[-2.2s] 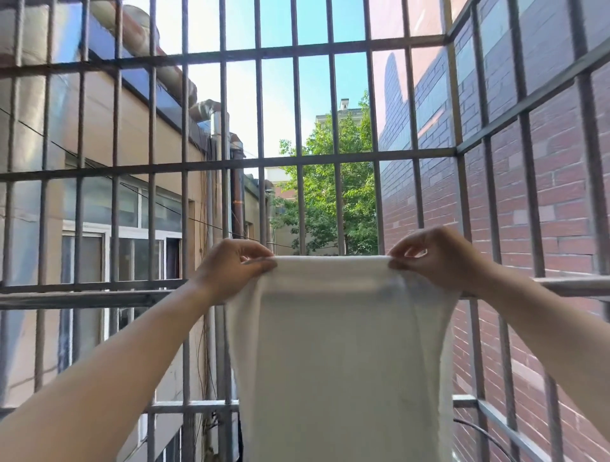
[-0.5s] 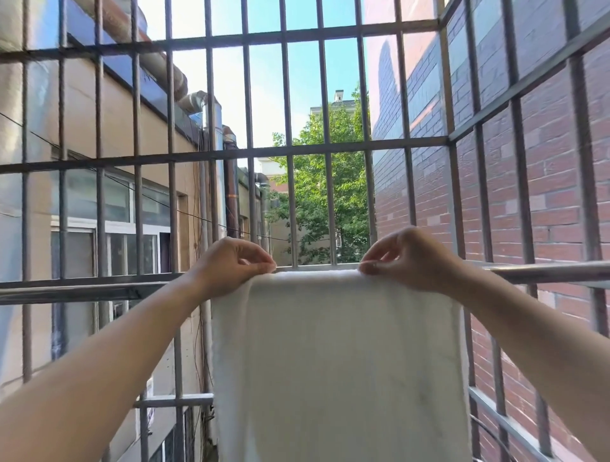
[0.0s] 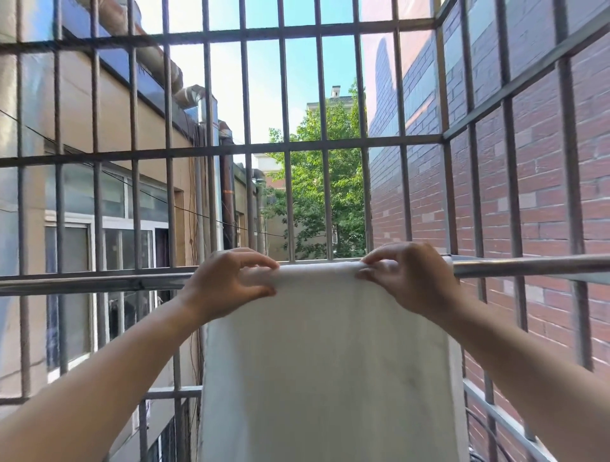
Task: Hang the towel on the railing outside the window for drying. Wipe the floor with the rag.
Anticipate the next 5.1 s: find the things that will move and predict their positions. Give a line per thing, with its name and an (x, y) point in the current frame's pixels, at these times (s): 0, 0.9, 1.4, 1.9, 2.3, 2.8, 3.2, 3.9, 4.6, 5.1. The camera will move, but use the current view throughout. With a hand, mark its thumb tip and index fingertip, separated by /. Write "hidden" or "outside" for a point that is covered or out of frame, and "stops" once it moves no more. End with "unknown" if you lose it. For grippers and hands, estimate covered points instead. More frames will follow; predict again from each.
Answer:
white towel: (332, 364) (332, 341) (334, 359) (333, 364) (332, 381) outside outside outside hidden hidden
left hand: (277, 293)/(279, 269) (269, 250)/(271, 244) (302, 257)/(296, 270) (303, 273)/(292, 279) (301, 281)/(300, 261) (261, 396)/(267, 341) outside unknown
right hand: (358, 272)/(362, 262) (366, 237)/(365, 234) (350, 264)/(357, 265) (351, 292)/(370, 270) (350, 282)/(354, 256) (311, 399)/(318, 349) outside unknown

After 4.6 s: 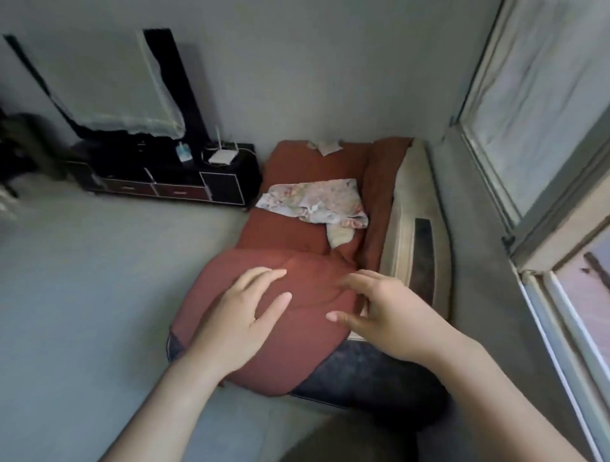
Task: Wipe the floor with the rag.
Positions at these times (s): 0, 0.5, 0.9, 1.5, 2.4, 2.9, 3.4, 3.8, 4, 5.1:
left hand: (287, 296)/(291, 269) outside outside outside outside outside outside outside outside outside
right hand: (321, 315)/(326, 281) (17, 371)/(38, 329) outside outside outside outside outside outside outside outside

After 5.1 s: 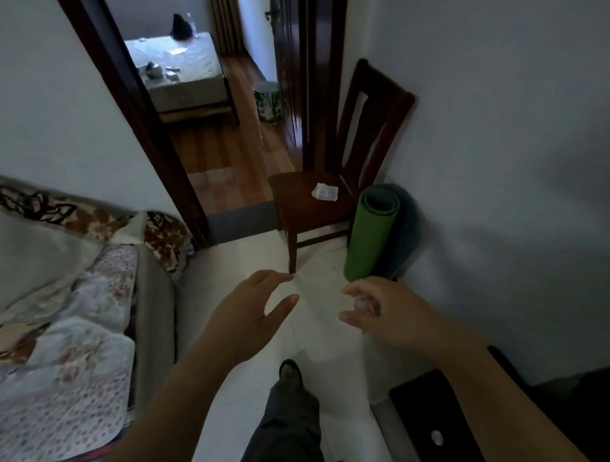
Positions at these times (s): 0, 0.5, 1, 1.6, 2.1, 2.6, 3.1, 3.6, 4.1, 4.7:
small pale lilac rag: (325, 192) (325, 192) (325, 192) (325, 192) (325, 192) (323, 189) (318, 194) (317, 153) (293, 166) (189, 245)
left hand: (297, 296)/(296, 274) (279, 161)/(281, 155) (297, 109)/(297, 109) (317, 89)/(322, 90) (317, 127)/(323, 128) (315, 163)/(320, 165) (314, 163)/(319, 166) (325, 121)/(336, 126) (309, 129)/(322, 139) (215, 229)/(222, 250)
right hand: (336, 312)/(338, 285) (297, 170)/(301, 164) (313, 117)/(315, 116) (331, 101)/(340, 103) (327, 137)/(337, 141) (321, 178)/(332, 179) (318, 183)/(325, 185) (317, 137)/(332, 141) (299, 135)/(306, 152) (182, 220)/(188, 218)

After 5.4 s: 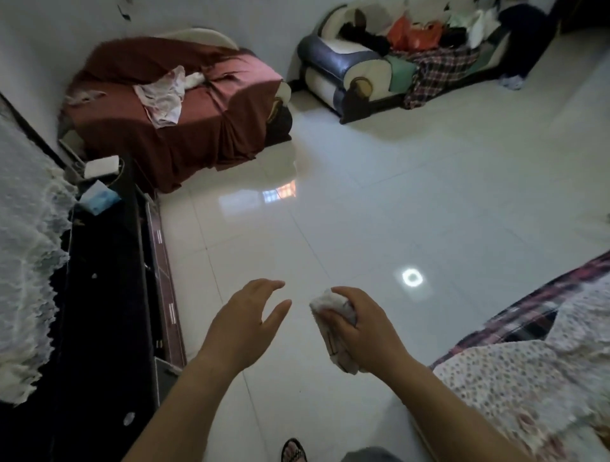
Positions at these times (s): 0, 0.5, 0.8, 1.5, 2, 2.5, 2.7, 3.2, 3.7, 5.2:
small pale lilac rag: (335, 327) (408, 238) (443, 193) (409, 112) (408, 91) (403, 82) (388, 79) (334, 82) (297, 74) (313, 175)
left hand: (289, 300)/(286, 279) (385, 205)/(382, 198) (424, 158)/(421, 154) (396, 88)/(395, 89) (390, 74)/(386, 75) (387, 72)/(377, 74) (377, 66)/(368, 67) (316, 57)/(310, 57) (281, 50)/(278, 51) (298, 172)/(299, 167)
right hand: (325, 301)/(324, 321) (409, 214)/(406, 218) (445, 172)/(444, 176) (410, 95)/(410, 99) (406, 77)/(406, 79) (400, 70)/(398, 71) (385, 65)/(381, 68) (329, 66)/(328, 69) (292, 61)/(293, 64) (308, 173)/(313, 171)

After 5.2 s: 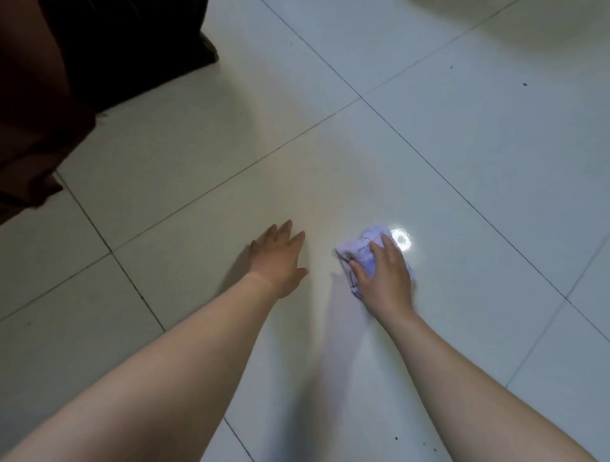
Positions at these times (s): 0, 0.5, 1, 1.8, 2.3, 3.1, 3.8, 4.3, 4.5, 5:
small pale lilac rag: (368, 258) (359, 273) (343, 273) (384, 236) (384, 207) (378, 211) (353, 201) (373, 236) (355, 244) (422, 279)
left hand: (306, 264)/(301, 227) (290, 278)/(288, 234) (276, 274)/(274, 235) (332, 223)/(317, 194) (331, 224)/(312, 199) (334, 220)/(316, 197) (287, 230)/(281, 203) (288, 231)/(283, 204) (288, 231)/(281, 204) (372, 246)/(375, 221)
right hand: (353, 260)/(369, 242) (344, 264)/(356, 243) (325, 266)/(339, 247) (370, 229)/(385, 214) (369, 206)/(375, 190) (364, 209)/(367, 195) (332, 198)/(350, 188) (357, 236)/(365, 221) (338, 244)/(346, 231) (401, 269)/(403, 254)

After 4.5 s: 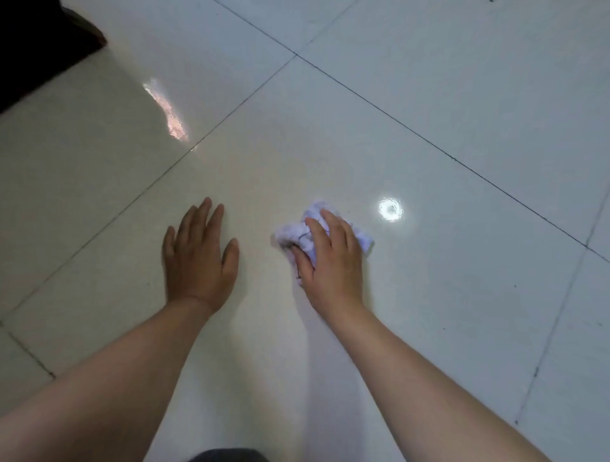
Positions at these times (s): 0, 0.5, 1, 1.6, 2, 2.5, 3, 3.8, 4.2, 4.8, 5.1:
small pale lilac rag: (319, 240) (411, 265) (440, 249) (484, 308) (546, 354) (535, 321) (432, 349) (394, 302) (399, 369) outside outside
left hand: (231, 242)/(218, 210) (339, 238)/(340, 205) (359, 242)/(359, 208) (402, 273)/(409, 244) (417, 293)/(423, 258) (426, 281)/(434, 251) (304, 350)/(297, 301) (306, 343)/(301, 295) (308, 361)/(300, 311) (344, 441)/(353, 390) outside/(443, 443)
right hand: (297, 245)/(307, 225) (383, 258)/(383, 238) (420, 247)/(419, 224) (462, 300)/(470, 278) (526, 336)/(538, 318) (516, 311)/(520, 288) (408, 335)/(425, 312) (364, 294)/(370, 276) (371, 370)/(371, 338) outside/(435, 441) outside

